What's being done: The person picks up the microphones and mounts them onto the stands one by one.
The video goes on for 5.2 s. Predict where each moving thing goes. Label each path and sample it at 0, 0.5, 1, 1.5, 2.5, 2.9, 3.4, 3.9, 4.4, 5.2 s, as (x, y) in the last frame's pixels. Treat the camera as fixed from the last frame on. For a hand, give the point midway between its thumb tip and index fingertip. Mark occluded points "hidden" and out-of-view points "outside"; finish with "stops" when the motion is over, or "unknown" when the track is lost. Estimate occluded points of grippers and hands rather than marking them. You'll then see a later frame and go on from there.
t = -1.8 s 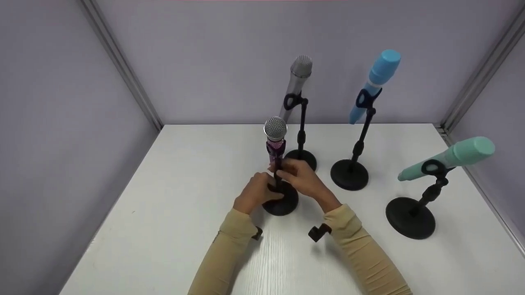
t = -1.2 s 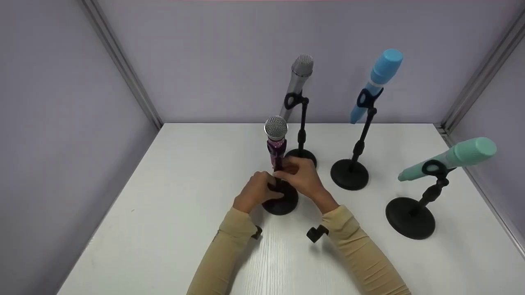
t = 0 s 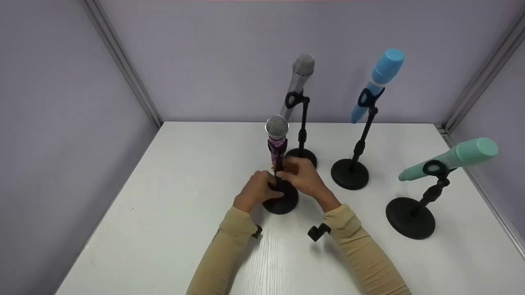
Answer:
right hand: (275, 169) (276, 170) (274, 168) (274, 169) (274, 168) (275, 169) (275, 168) (275, 168) (274, 168) (284, 183)

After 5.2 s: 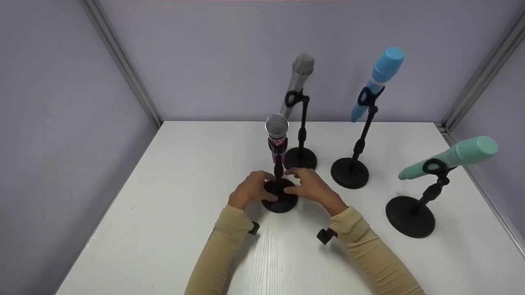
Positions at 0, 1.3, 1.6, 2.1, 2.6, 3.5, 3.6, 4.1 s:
pink glitter microphone: (277, 141) (275, 141) (271, 139) (263, 134) (257, 131) (248, 124) (246, 124) (242, 121)
black microphone stand with round base: (278, 171) (277, 171) (274, 169) (266, 164) (261, 161) (252, 154) (252, 154) (248, 151)
left hand: (275, 190) (273, 193) (270, 192) (263, 187) (257, 183) (250, 177) (249, 176) (246, 174)
right hand: (284, 182) (282, 197) (279, 196) (272, 191) (267, 186) (260, 179) (259, 179) (256, 176)

